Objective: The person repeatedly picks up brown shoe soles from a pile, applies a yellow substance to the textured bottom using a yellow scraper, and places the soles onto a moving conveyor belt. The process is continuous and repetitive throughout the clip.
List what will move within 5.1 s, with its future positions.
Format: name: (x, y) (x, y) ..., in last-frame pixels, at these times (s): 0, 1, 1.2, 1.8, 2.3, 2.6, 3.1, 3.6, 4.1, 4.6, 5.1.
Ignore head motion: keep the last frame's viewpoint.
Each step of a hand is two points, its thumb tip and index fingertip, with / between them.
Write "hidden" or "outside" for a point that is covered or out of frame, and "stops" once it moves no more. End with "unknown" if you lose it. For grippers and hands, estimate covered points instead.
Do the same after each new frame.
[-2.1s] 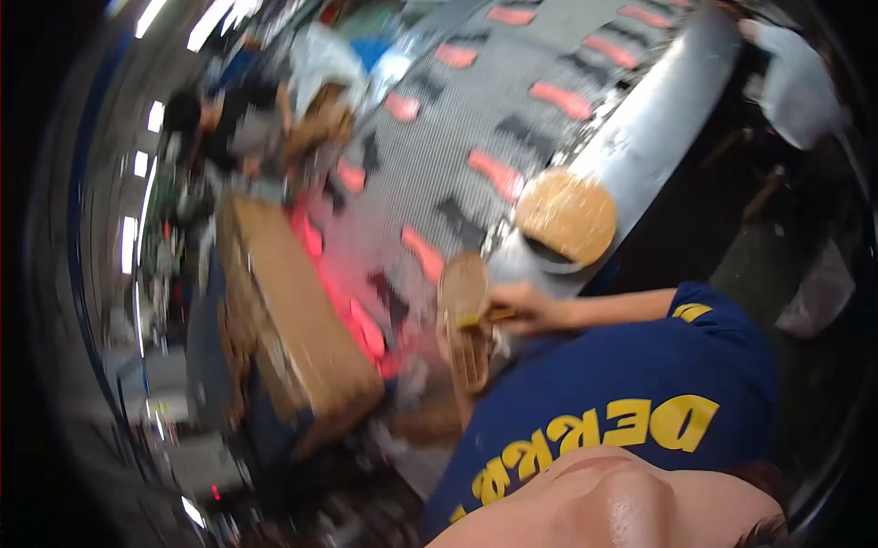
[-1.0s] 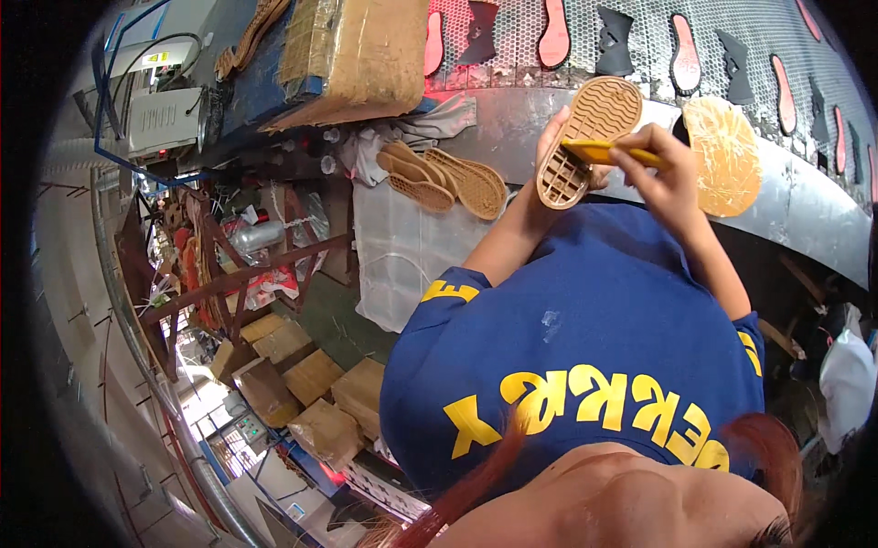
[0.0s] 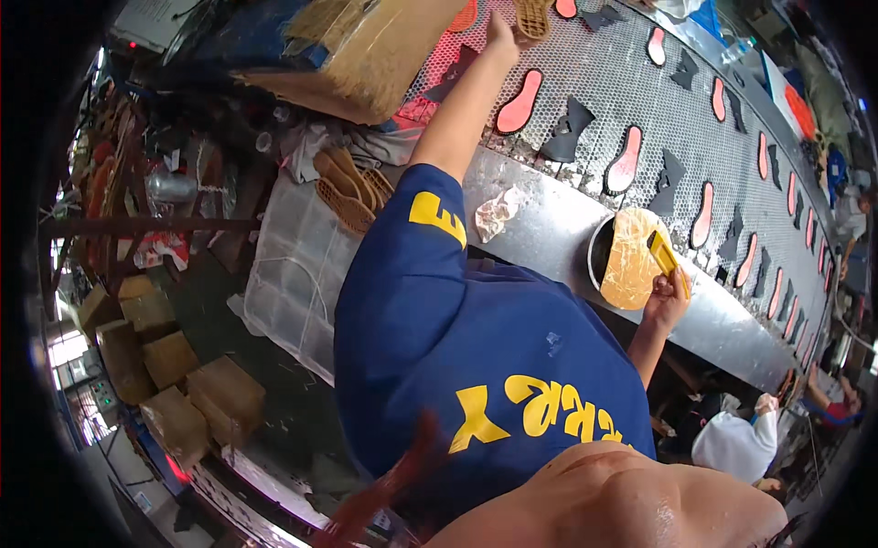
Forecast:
yellow scraper brush: (665, 258) (635, 265) (645, 266) (633, 280) (629, 278) (630, 275) (622, 269) (670, 269) (691, 268) (681, 267) (643, 277)
brown shoe sole: (346, 178) (354, 180) (353, 184) (416, 189) (436, 159) (441, 154) (561, 185) (621, 238) (645, 271) (648, 282) (638, 270)
left hand: (495, 11)/(518, 19) (366, 200)/(343, 213) (377, 197)/(336, 191) (425, 175)/(416, 167) (412, 124)/(403, 125) (448, 154)/(436, 160) (543, 200)/(555, 198) (585, 224)/(609, 238) (604, 253)/(620, 264) (607, 260)/(624, 275) (598, 225)/(629, 263)
right hand: (678, 270)/(677, 267) (648, 267)/(648, 265) (658, 271)/(659, 269) (646, 283)/(647, 282) (639, 280)/(641, 278) (633, 277)/(635, 278) (622, 273)/(626, 273) (682, 282)/(679, 274) (683, 294)/(688, 287) (675, 290)/(682, 286) (642, 299)/(654, 295)

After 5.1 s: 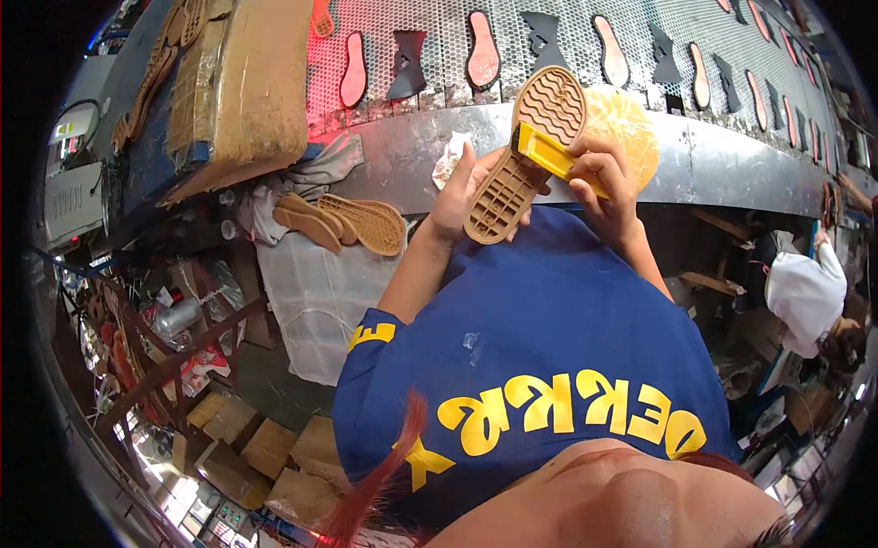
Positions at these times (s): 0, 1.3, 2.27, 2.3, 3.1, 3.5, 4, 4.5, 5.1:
yellow scraper brush: (551, 156) (512, 207) (584, 145) (584, 148) (611, 123) (560, 128) (560, 119) (569, 132) (513, 173)
brown shoe sole: (525, 155) (504, 149) (419, 135) (417, 146) (434, 179) (460, 188) (468, 188) (469, 184) (491, 181)
left hand: (460, 138)/(535, 150) (447, 132)/(512, 137) (451, 146)/(450, 120) (456, 148)/(439, 120) (491, 168)/(419, 127) (522, 182)/(510, 115) (529, 173)/(518, 111) (523, 171)/(491, 113) (525, 163)/(493, 111)
right hand: (566, 179)/(577, 168) (537, 208)/(544, 203) (601, 140)/(597, 133) (591, 148)/(590, 140) (663, 157)/(633, 134) (585, 182)/(584, 140) (572, 159)/(584, 131) (585, 168)/(596, 149) (555, 244)/(549, 190)

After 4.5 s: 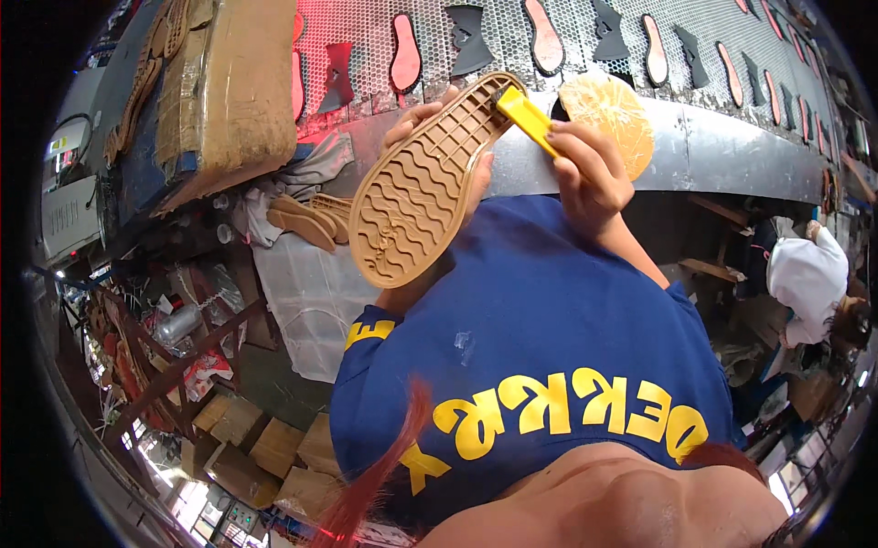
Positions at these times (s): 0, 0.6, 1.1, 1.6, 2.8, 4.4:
yellow scraper brush: (530, 121) (469, 165) (476, 163) (459, 193) (528, 71) (689, 154)
brown shoe sole: (432, 178) (454, 175) (463, 176) (476, 165) (483, 150) (437, 3)
left hand: (488, 162)/(446, 108) (487, 154)/(454, 106) (512, 158)/(454, 109) (492, 146)/(499, 111) (426, 94)/(529, 96) outside
right hand: (547, 155)/(558, 136) (512, 232)/(507, 179) (504, 224)/(513, 181) (496, 270)/(497, 218) (564, 103)/(563, 86) (708, 163)/(706, 150)

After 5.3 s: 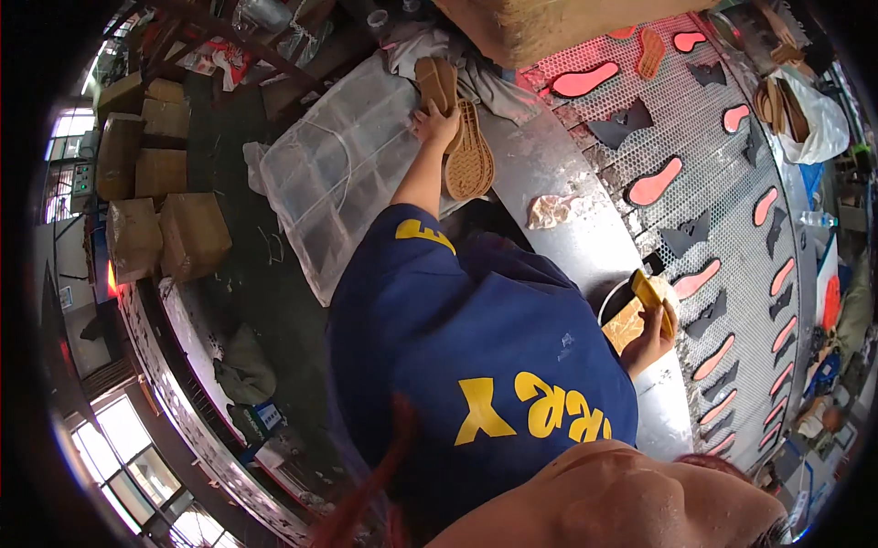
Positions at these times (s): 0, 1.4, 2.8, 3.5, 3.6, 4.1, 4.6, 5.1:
yellow scraper brush: (650, 299) (615, 312) (677, 276) (649, 281) (643, 283) (619, 307) (611, 315) (613, 325)
brown shoe sole: (438, 86) (587, 162) (653, 283) (664, 290) (665, 290) (657, 281) (649, 291) (651, 322)
left hand: (459, 108)/(426, 100) (555, 137)/(548, 120) (620, 223)/(636, 259) (631, 218)/(646, 261) (630, 214)/(647, 258) (637, 218)/(650, 261) (638, 230)/(645, 271) (649, 263)/(646, 309)
right hand: (662, 310)/(666, 300) (616, 317)/(624, 314) (672, 295)/(682, 288) (641, 313)/(654, 300) (634, 317)/(649, 304) (606, 344)/(624, 324) (608, 358)/(621, 334) (634, 366)/(635, 348)

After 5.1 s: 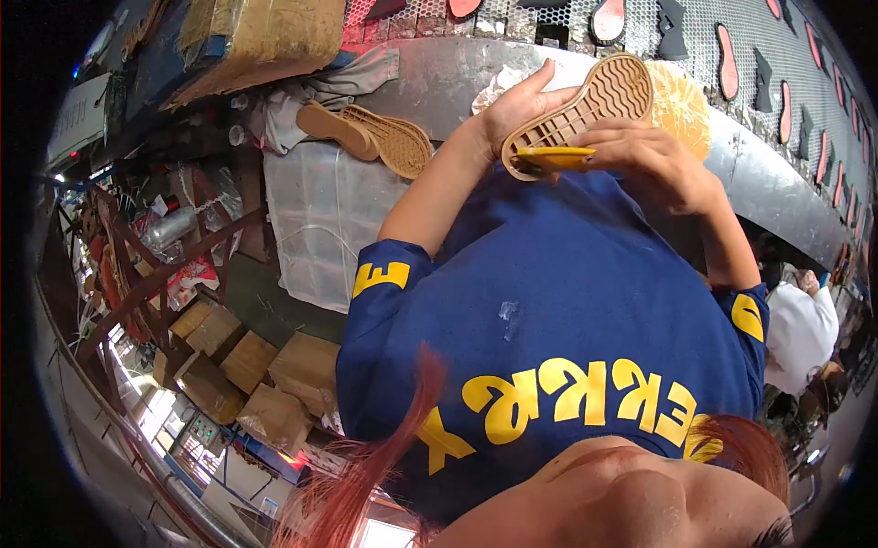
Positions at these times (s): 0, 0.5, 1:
yellow scraper brush: (554, 155) (651, 123) (631, 126)
brown shoe sole: (579, 118) (494, 53) (499, 89)
left hand: (550, 65)/(602, 100) (511, 70)/(508, 36) (547, 102)/(501, 38)
right hand: (619, 167)/(597, 153) (666, 125)/(671, 117) (635, 132)/(638, 129)

